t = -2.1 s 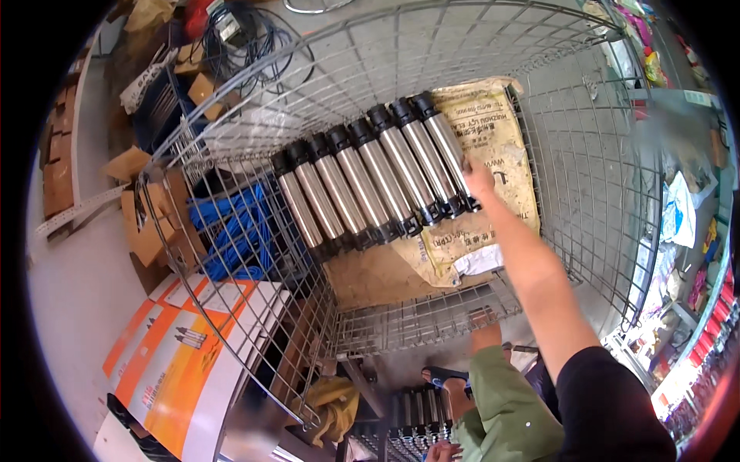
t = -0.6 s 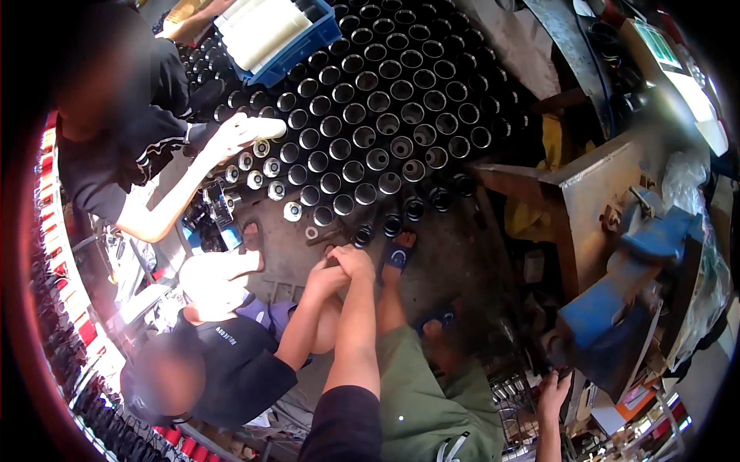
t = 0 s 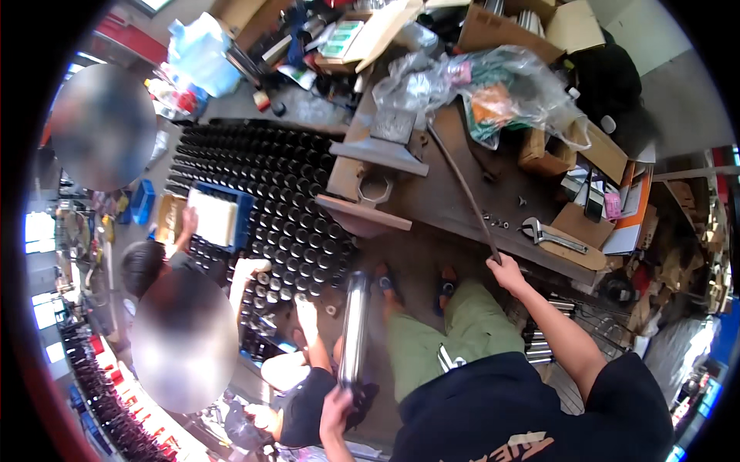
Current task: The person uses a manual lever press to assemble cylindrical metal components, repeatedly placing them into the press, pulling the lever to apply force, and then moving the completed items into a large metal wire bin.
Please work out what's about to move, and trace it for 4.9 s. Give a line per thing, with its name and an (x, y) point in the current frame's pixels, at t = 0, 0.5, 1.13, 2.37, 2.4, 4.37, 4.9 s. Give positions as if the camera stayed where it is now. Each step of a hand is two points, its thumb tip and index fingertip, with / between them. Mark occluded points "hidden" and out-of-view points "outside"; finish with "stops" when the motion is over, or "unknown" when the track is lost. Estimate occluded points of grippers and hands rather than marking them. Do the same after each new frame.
steel cylinder with black end caps: (355, 333) (312, 222) (334, 138) (382, 165) (383, 166) (307, 170) (307, 170)
long dark metal rod: (465, 188) (590, 395) hidden hidden hidden (400, 19) (393, 99)
left hand: (353, 387)/(350, 375) (297, 212)/(252, 179) (344, 113)/(336, 83) (390, 125)/(356, 100) (414, 125)/(378, 99) (276, 206)/(271, 194) (230, 112)/(214, 129)
right hand: (490, 260)/(494, 262) (505, 299)/(510, 310) (506, 329)/(509, 337) (232, 280)/(206, 288) (217, 219)/(198, 224) outside (584, 82)/(583, 111)

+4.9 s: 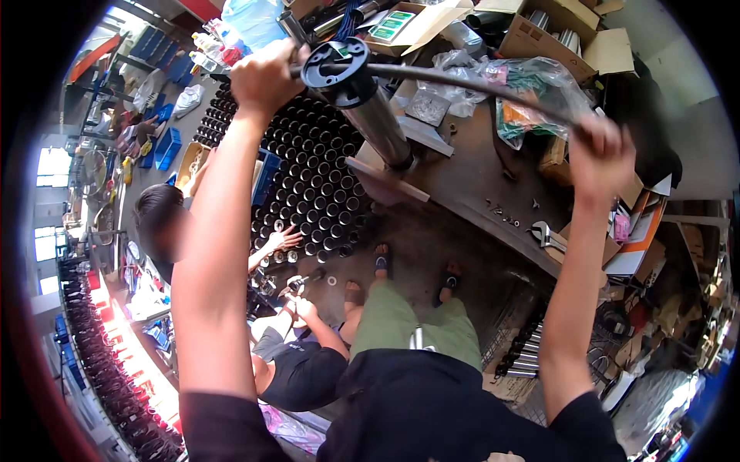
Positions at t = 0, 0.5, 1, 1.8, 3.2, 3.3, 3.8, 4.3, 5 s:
steel cylinder with black end caps: (370, 113) (370, 113) (370, 113) (359, 168) (399, 183) (402, 187) (372, 158) (425, 156) (390, 153)
long dark metal rod: (451, 81) (483, 88) (470, 149) (589, 245) (484, 186) stops
left hand: (311, 52)/(291, 62) (346, 36)/(340, 44) (383, 25)/(371, 18) (326, 148)/(422, 145) (374, 128)/(446, 149) (377, 129)/(448, 148) (346, 127)/(414, 123) (389, 114)/(453, 152) (377, 92)/(449, 125)
right hand: (616, 108)/(612, 132) (651, 175)/(634, 195) (580, 336)/(551, 345) (645, 323)/(627, 330) (468, 245)/(465, 251) (472, 247)/(467, 251) (495, 265)/(488, 266) (487, 287)/(482, 293) (486, 294)/(483, 299)

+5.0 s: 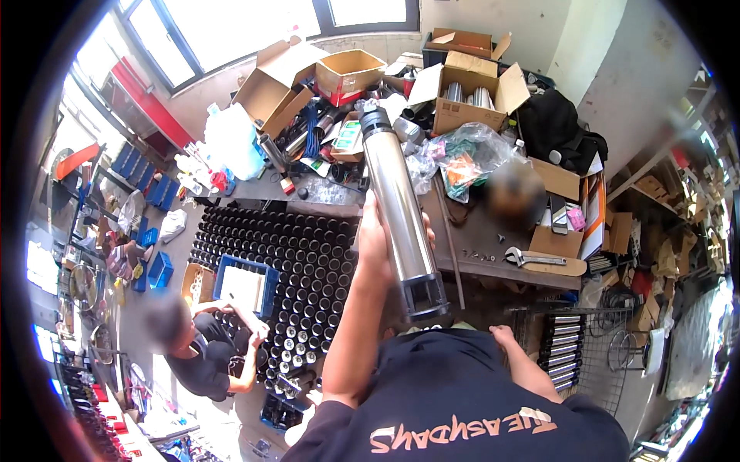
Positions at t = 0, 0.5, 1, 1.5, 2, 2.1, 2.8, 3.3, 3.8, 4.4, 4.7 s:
steel cylinder with black end caps: (400, 210) (394, 212) (575, 305) (576, 397) (570, 401) (571, 397) (569, 361) hidden hidden hidden hidden
steel cylinder with black end caps: hidden hidden hidden hidden hidden hidden hidden (358, 339) (374, 366) (366, 206) (372, 198)
long dark metal rod: (451, 243) (451, 243) (451, 243) (451, 243) (451, 243) (451, 243) (451, 243) (445, 288) (455, 244) (491, 253) (490, 257)
left hand: (368, 194)/(413, 200) (365, 196)/(412, 212) (526, 295)/(527, 293) (528, 365)/(520, 364) (481, 360)/(469, 360) (481, 363)/(470, 363) (417, 367)/(410, 367) (372, 341)/(361, 342) (380, 407)/(380, 400) (357, 183)/(349, 188) (373, 159)/(359, 158)
right hand: (490, 326)/(490, 332) (481, 325)/(482, 328) (488, 349)/(483, 334) (531, 392)/(523, 396) (534, 401)/(535, 410) (535, 400)/(536, 406) (504, 337)/(504, 334) (475, 290)/(475, 287) (487, 300)/(487, 303) (517, 305)/(526, 316) (516, 320)/(523, 330)

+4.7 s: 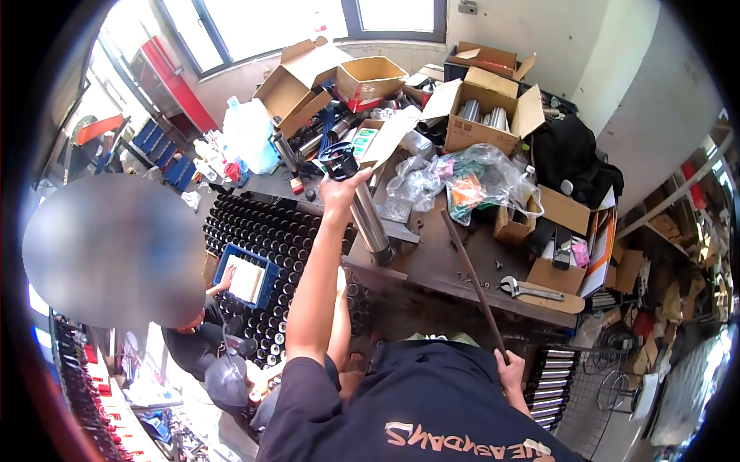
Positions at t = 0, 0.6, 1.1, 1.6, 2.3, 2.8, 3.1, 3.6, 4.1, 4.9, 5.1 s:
steel cylinder with black end caps: (363, 210) (359, 212) (367, 209) (377, 216) (372, 204) (376, 217) (394, 221) (377, 210) (367, 221) stops
long dark metal rod: (476, 284) (474, 275) (467, 264) (458, 256) (403, 220) (461, 175) (479, 161) (424, 189) (401, 211) (383, 219) (404, 217)
left hand: (369, 172)/(355, 169) (379, 197)/(352, 187) (390, 204)/(364, 195) (393, 202)/(365, 200) (390, 191)/(366, 187) (409, 196)/(389, 177) (422, 209)/(401, 189) (396, 204)/(367, 194) unknown
right hand: (497, 350)/(504, 361) (499, 349)/(506, 359) (495, 342)/(502, 351) (510, 326)/(516, 330) (427, 351)/(424, 332) (236, 220)/(218, 228) (431, 107)/(434, 104) (488, 292)/(499, 256) (467, 285)/(473, 277) (461, 295)/(466, 288) (467, 293)/(471, 288)

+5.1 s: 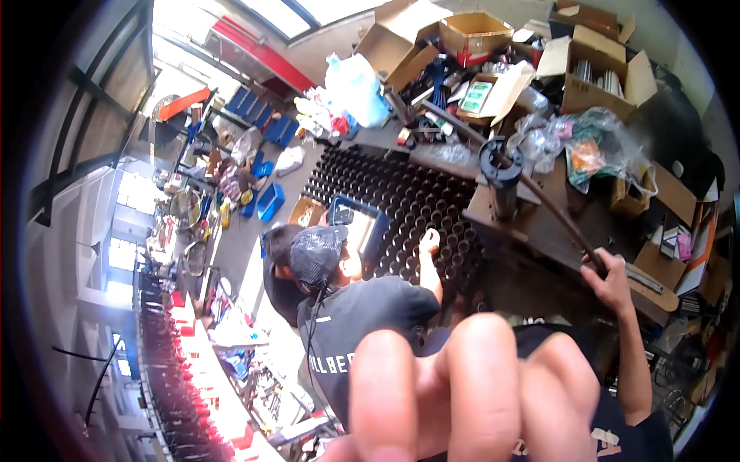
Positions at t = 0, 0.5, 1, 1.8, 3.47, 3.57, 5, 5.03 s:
long dark metal rod: (526, 180) (524, 177) (509, 183) (456, 196) (469, 153) (452, 166) (507, 148) (505, 149)
left hand: (349, 446)/(408, 381) (304, 438)/(341, 391) (464, 193)/(439, 178) (430, 275)/(399, 270) (501, 81)/(497, 55) (472, 97)/(459, 71) (428, 123)/(422, 128) (427, 123)/(421, 129)
right hand: (584, 270)/(588, 265) (584, 267)/(589, 264) (574, 289)/(592, 236) (419, 269)/(418, 271) (397, 248)/(395, 255) (394, 246)/(395, 249) (607, 185)/(618, 189) (605, 182)/(615, 187)

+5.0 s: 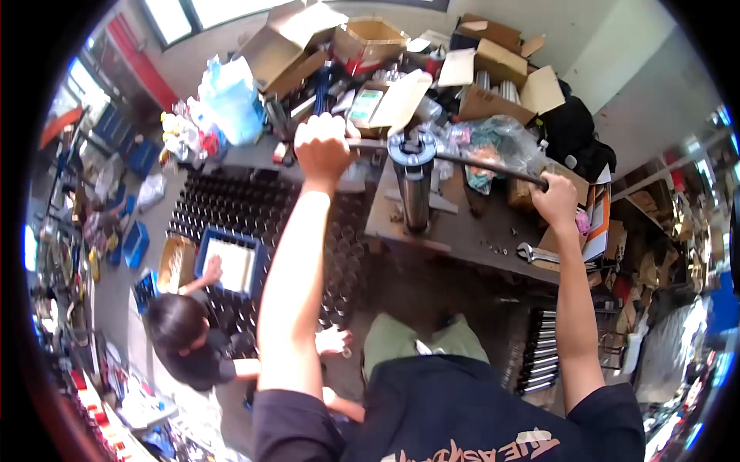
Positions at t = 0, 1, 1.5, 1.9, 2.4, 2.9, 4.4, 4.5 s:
steel cylinder with black end caps: (414, 187) (408, 183) (508, 218) (552, 191) (538, 204) (488, 220) (416, 178) (415, 180)
long dark metal rod: (439, 156) (452, 180) (493, 270) (472, 230) (469, 223) (473, 235) (481, 177) (480, 164)
left hand: (350, 126)/(341, 133) (392, 168)/(413, 178) (476, 228)/(496, 210) (539, 222)/(527, 200) (505, 220)/(533, 220) (464, 206)/(483, 203) (390, 176)/(410, 171) (389, 177)/(409, 173)
right hand: (533, 183)/(541, 186) (533, 230)/(543, 233) (512, 322)/(513, 330) (482, 281)/(485, 293) (477, 273)/(479, 283) (484, 285)/(486, 294) (549, 204)/(558, 211) (554, 174)/(563, 185)

